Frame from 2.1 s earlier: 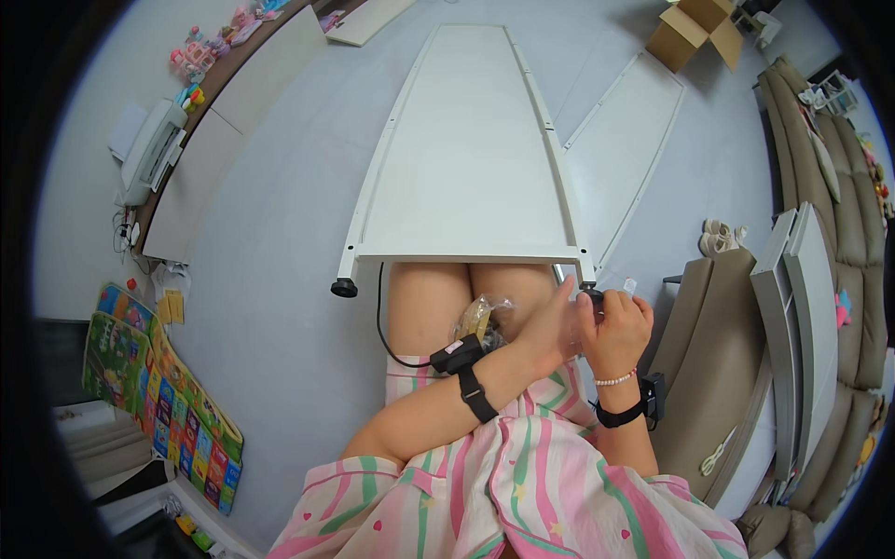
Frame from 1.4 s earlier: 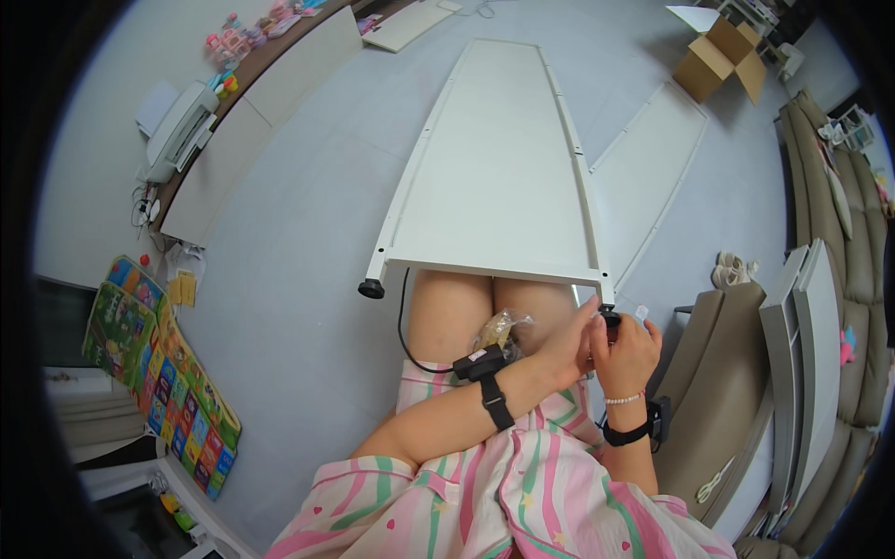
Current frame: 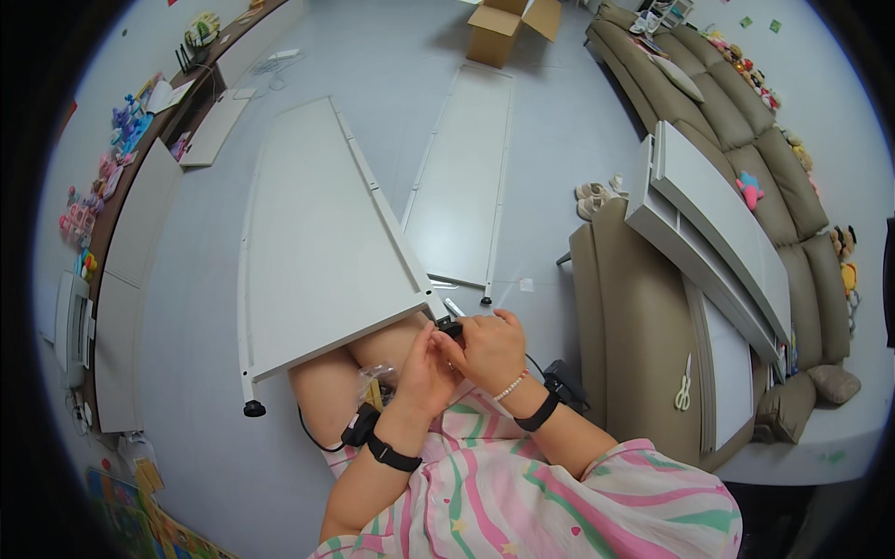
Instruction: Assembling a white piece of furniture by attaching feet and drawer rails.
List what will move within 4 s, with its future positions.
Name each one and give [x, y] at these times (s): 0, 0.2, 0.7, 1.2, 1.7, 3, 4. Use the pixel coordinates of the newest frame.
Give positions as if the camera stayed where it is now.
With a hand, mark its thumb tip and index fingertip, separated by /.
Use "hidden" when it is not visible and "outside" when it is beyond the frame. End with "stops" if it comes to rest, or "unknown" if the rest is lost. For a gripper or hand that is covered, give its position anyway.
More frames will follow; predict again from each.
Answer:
right hand: [438, 333]/[465, 331] [441, 328]/[466, 328] [443, 333]/[455, 307] [455, 326]/[464, 323] [454, 324]/[464, 323] [464, 325]/[467, 335] [464, 326]/[470, 338]

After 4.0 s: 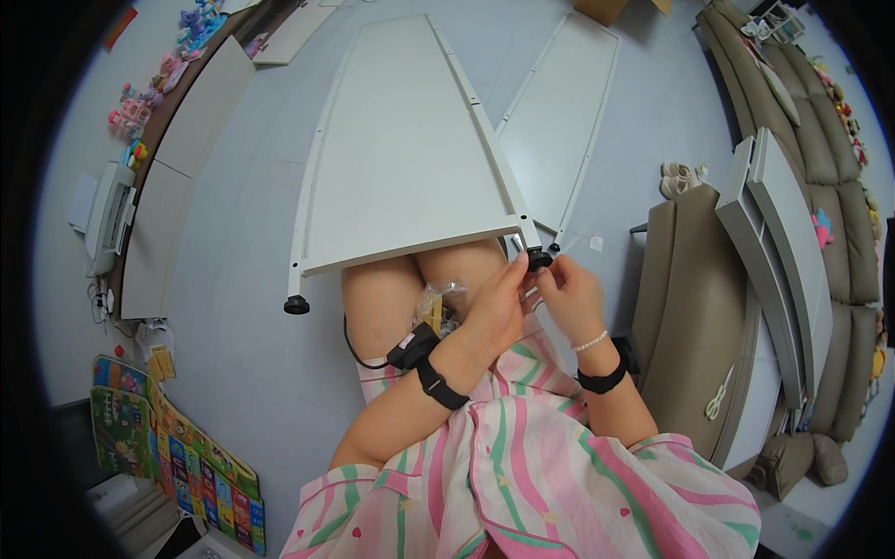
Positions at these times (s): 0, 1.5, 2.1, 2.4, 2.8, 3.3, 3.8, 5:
right hand: [544, 264]/[545, 279] [547, 255]/[547, 265] [527, 267]/[543, 273] [533, 258]/[538, 274] [539, 258]/[545, 274] [539, 259]/[530, 283] [547, 258]/[546, 271] [537, 254]/[523, 285]

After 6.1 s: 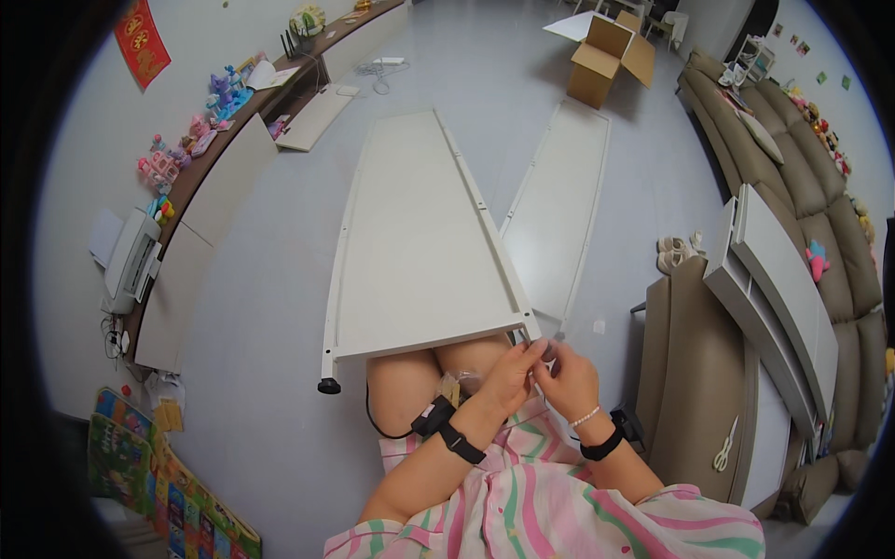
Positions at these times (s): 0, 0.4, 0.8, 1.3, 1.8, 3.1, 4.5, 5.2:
left hand: [540, 336]/[552, 341] [531, 335]/[547, 343] [536, 330]/[548, 348] [529, 327]/[545, 341] [524, 334]/[538, 337] stops
right hand: [541, 355]/[548, 358] [534, 349]/[545, 353] [551, 336]/[534, 359] [542, 327]/[531, 347] [548, 334]/[547, 359] [544, 331]/[541, 354] [536, 336]/[535, 354] [548, 327]/[545, 357]

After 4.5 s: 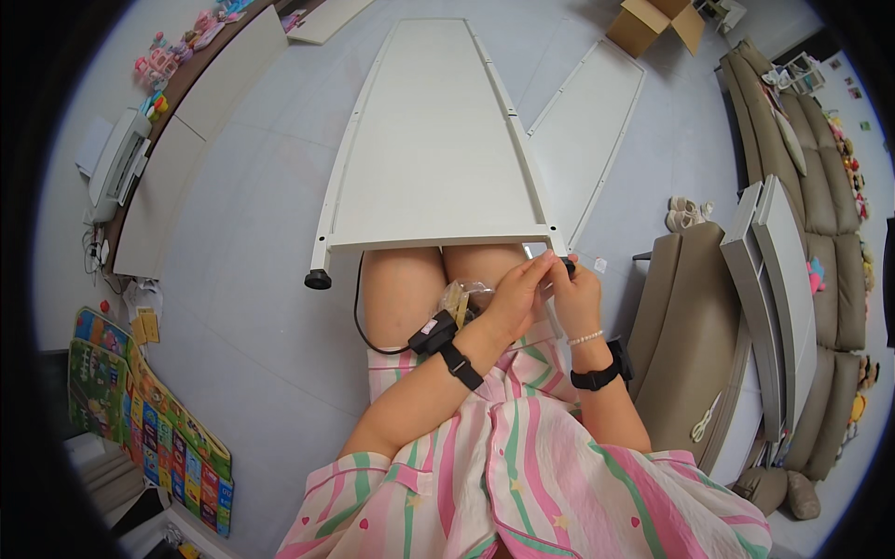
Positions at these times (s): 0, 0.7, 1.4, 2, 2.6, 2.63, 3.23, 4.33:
left hand: [548, 249]/[569, 257] [543, 250]/[566, 252] [529, 241]/[560, 248] [542, 247]/[566, 253] stops
right hand: [553, 254]/[547, 274] [566, 248]/[558, 279] [539, 258]/[567, 265] [547, 254]/[556, 271] [558, 247]/[558, 276] [560, 247]/[562, 277] [543, 252]/[571, 230] [552, 247]/[548, 252]

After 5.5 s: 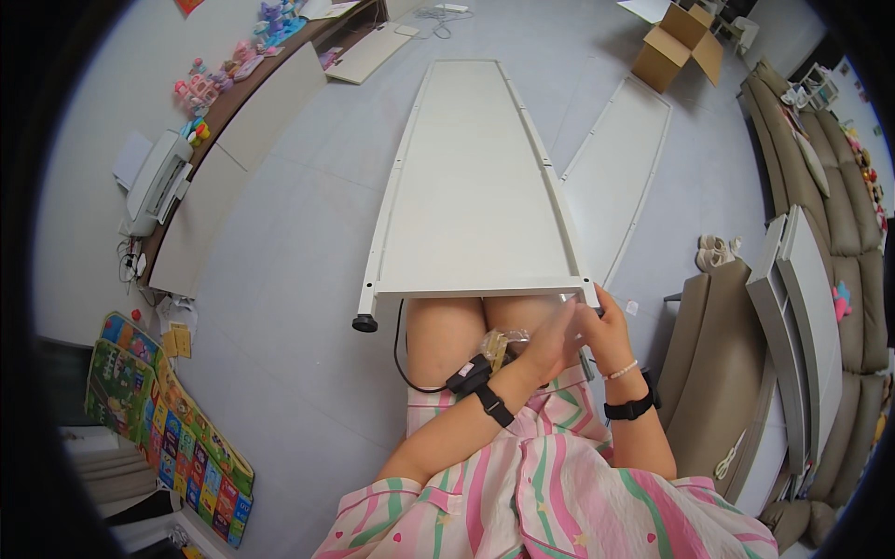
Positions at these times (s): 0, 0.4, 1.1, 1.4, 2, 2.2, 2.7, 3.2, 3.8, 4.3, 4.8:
clear plastic bag of hardware: [503, 347] [503, 347] [503, 347] [503, 347] [503, 347] [503, 347] [503, 347] [500, 375] [504, 377] [536, 357] [674, 338]
left hand: [569, 297]/[589, 293] [568, 298]/[587, 295] [569, 297]/[585, 294] [571, 295]/[588, 296] [578, 305]/[588, 295] [600, 330]/[586, 303] [521, 289]/[522, 286] [526, 316]/[510, 320] [530, 317]/[517, 315] [513, 282]/[510, 286] [615, 319]/[612, 312]
right hand: [580, 301]/[581, 279] [586, 299]/[580, 300] [579, 303]/[585, 276] [580, 300]/[575, 289] [585, 295]/[580, 286] [591, 295]/[585, 289] [552, 336]/[555, 318] [510, 366]/[515, 346] [501, 369]/[501, 358] [535, 375]/[549, 371] [691, 351]/[698, 357]

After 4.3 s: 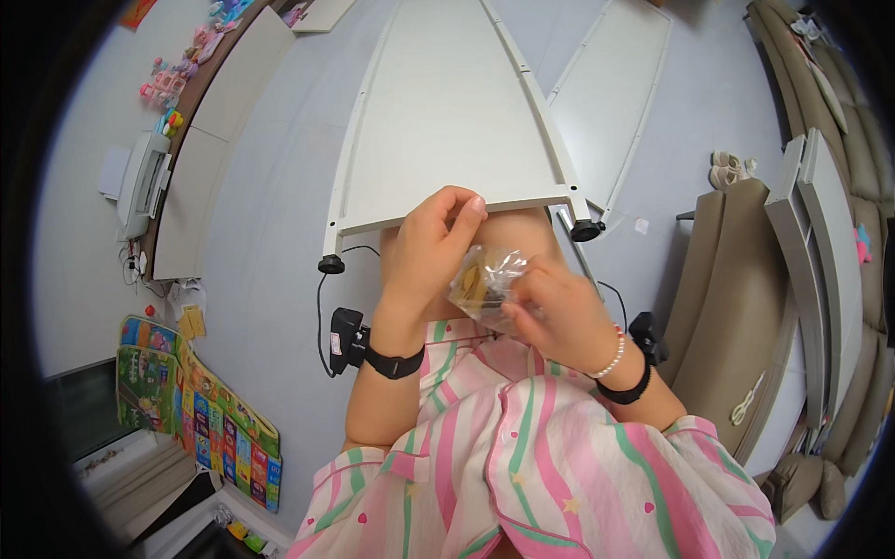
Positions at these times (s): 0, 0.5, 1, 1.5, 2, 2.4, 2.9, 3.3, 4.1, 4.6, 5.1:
clear plastic bag of hardware: [489, 286] [669, 261] [637, 248] [605, 259] [594, 238] [606, 248] stops
metal drawer rail: [579, 252] [579, 252] [579, 252] [579, 252] [579, 252] [570, 250] [568, 249] [623, 232] [613, 273] [679, 337] [684, 310]
left hand: [479, 200]/[479, 205] [601, 235]/[598, 228] [627, 311]/[620, 303] [615, 309]/[605, 302] [596, 299]/[590, 289] [565, 303]/[561, 298] [567, 297]/[568, 288] [575, 305]/[574, 300] [612, 290]/[619, 266] [666, 354]/[681, 338] [670, 336]/[684, 304]
right hand: [511, 306]/[526, 300] [698, 279]/[707, 288] [647, 242]/[654, 249] [618, 256]/[618, 261] [595, 243]/[610, 236] [573, 260]/[573, 260] [573, 256]/[572, 263] [611, 240]/[614, 242] [657, 273]/[665, 256] [745, 391]/[744, 394] [739, 403]/[741, 404]

